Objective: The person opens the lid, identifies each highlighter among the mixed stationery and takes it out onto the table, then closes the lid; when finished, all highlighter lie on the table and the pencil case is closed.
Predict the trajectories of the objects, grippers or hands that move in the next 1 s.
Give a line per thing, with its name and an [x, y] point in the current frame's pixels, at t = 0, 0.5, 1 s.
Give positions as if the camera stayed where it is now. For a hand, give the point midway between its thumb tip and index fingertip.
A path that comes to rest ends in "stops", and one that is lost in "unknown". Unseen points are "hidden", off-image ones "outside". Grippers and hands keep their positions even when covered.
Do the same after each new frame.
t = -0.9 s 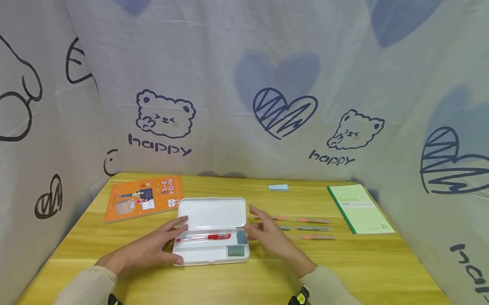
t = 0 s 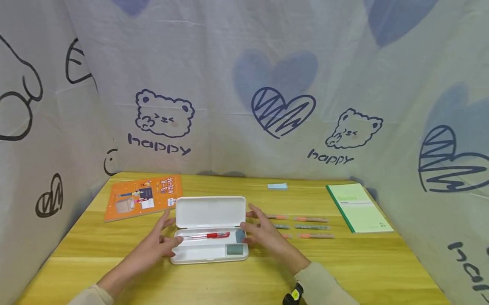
white plastic pencil case: [210, 230] [208, 243] [207, 243]
left hand: [179, 219] [175, 224] [181, 237]
right hand: [243, 211] [244, 226] [237, 238]

